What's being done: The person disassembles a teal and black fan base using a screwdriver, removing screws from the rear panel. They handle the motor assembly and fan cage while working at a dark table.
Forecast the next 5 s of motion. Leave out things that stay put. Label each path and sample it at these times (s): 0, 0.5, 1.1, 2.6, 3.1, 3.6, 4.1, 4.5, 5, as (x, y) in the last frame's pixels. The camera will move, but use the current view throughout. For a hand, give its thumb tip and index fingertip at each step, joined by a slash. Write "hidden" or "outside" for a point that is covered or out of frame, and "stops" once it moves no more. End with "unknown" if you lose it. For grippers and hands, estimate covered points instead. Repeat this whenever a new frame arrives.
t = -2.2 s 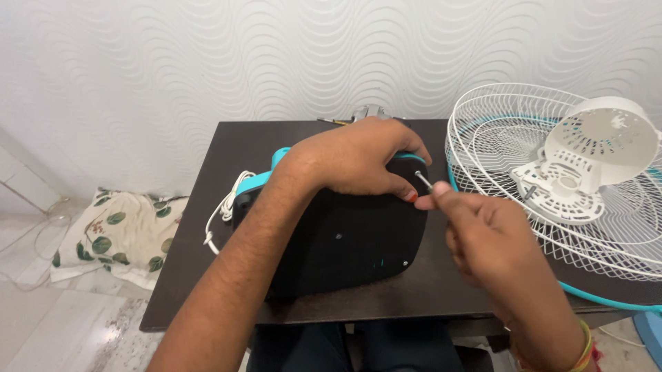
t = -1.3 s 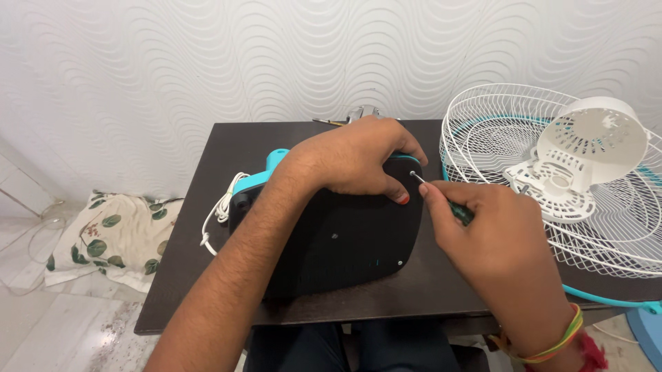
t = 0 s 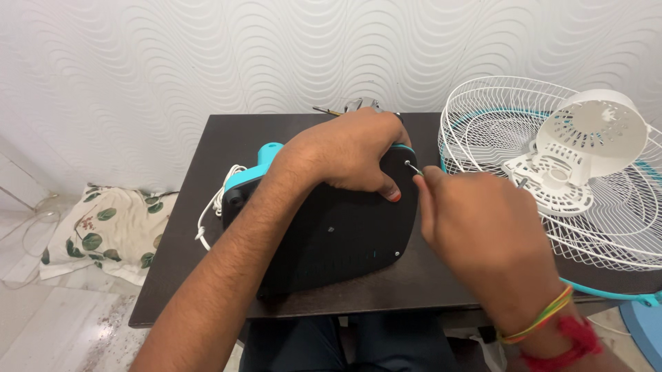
green-handled screwdriver: (422, 174) (424, 180) (420, 174) (425, 177) (429, 180) (428, 178) (425, 175) (428, 178) (436, 182)
right hand: (418, 182)/(435, 195) (429, 171)/(415, 207) (420, 171)/(421, 196) (434, 178)/(422, 195) (437, 179)/(422, 198) (431, 177)/(428, 204) (421, 189)/(435, 190) (427, 179)/(420, 209) (424, 183)/(428, 195)

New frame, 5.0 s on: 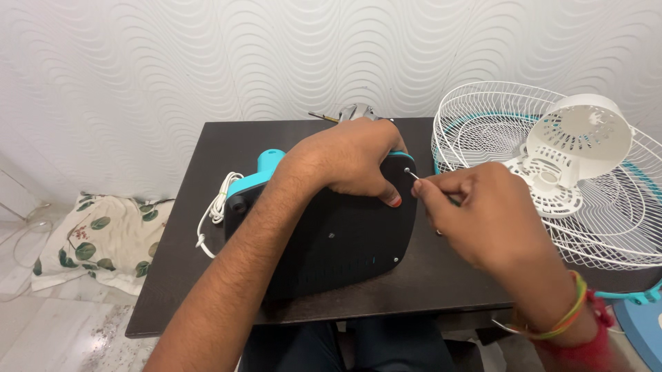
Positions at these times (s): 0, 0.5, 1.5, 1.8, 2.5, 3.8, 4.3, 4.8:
green-handled screwdriver: (430, 185) (432, 199) (419, 183) stops
right hand: (419, 186)/(423, 198) (414, 192)/(415, 203) (422, 183)/(414, 215) (423, 183)/(415, 214) (422, 183)/(412, 214) (409, 192)/(422, 199) (421, 190)/(425, 217) (419, 197)/(424, 179)

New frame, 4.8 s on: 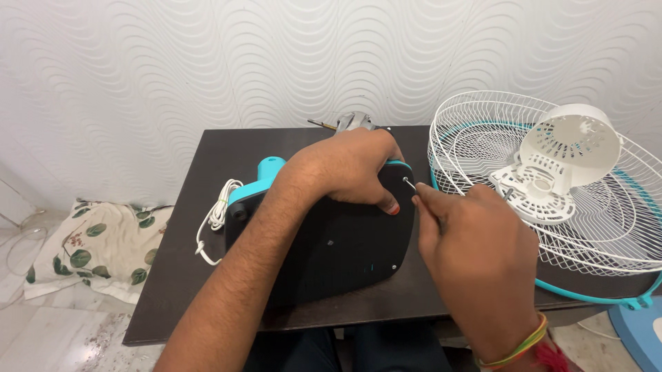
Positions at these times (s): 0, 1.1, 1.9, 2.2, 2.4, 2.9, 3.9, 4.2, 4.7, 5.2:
green-handled screwdriver: (418, 190) (415, 194) (433, 205) (434, 205) (434, 205) (434, 201) (431, 200) (419, 193) (432, 201) (426, 206)
right hand: (419, 203)/(424, 185) (415, 202)/(418, 184) (418, 201)/(421, 198) (418, 197)/(422, 199) (416, 194)/(428, 200) (416, 194)/(423, 192) (421, 199)/(420, 212) (415, 200)/(423, 207) (420, 194)/(420, 211) (415, 204)/(420, 195)

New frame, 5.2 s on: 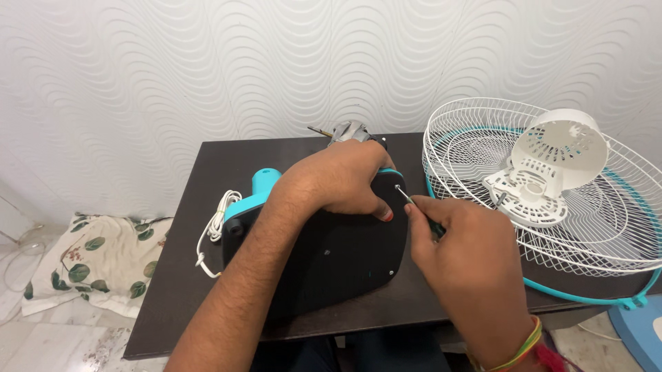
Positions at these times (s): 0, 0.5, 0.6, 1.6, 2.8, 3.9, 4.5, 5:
green-handled screwdriver: (420, 212) (426, 210) (426, 212) (429, 192) (420, 197) (416, 199) (417, 201) (412, 203)
right hand: (409, 210)/(414, 201) (414, 202)/(415, 226) (412, 202)/(415, 225) (400, 190)/(411, 192) (399, 190)/(408, 182) (396, 192)/(402, 182) (398, 192)/(406, 185) (398, 199)/(403, 187)

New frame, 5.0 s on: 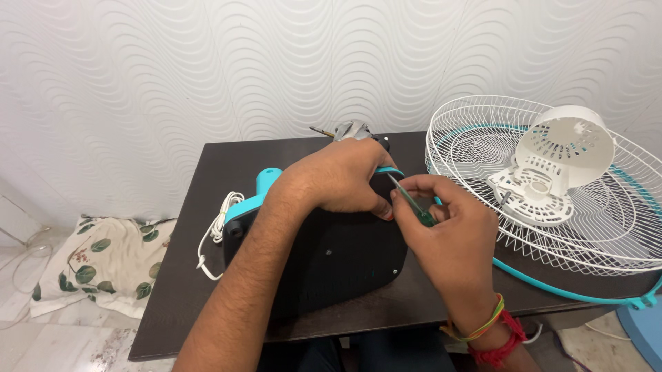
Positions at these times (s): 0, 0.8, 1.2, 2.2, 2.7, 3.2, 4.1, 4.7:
green-handled screwdriver: (412, 202) (416, 197) (411, 202) (415, 207) (443, 248) (436, 251) (418, 286) (411, 282)
small silver screw: hidden (400, 185) hidden hidden hidden hidden (418, 250) (418, 250)
left hand: (385, 222)/(392, 187) (385, 221)/(391, 189) (385, 220)/(391, 188) (385, 220)/(392, 183) (386, 220)/(391, 184) (379, 209)/(382, 175) (370, 217)/(350, 181) (369, 214)/(350, 179)
right hand: (397, 198)/(402, 186) (396, 195)/(402, 182) (395, 195)/(403, 182) (401, 201)/(410, 187) (428, 245)/(434, 235) (420, 253)/(426, 248) (403, 278)/(406, 273) (398, 274)/(399, 279)

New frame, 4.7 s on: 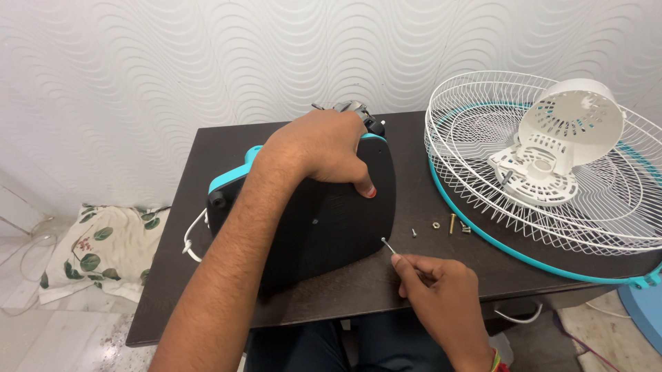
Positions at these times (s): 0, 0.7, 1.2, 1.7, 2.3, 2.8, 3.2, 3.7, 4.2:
green-handled screwdriver: (408, 265) (409, 264) (408, 263) (403, 268) (398, 254) stops
right hand: (393, 257)/(395, 262) (393, 257)/(398, 260) (393, 256)/(398, 263) (390, 260)/(394, 256) (398, 247)/(394, 267) (394, 248)/(387, 254) (398, 251)/(387, 266) stops

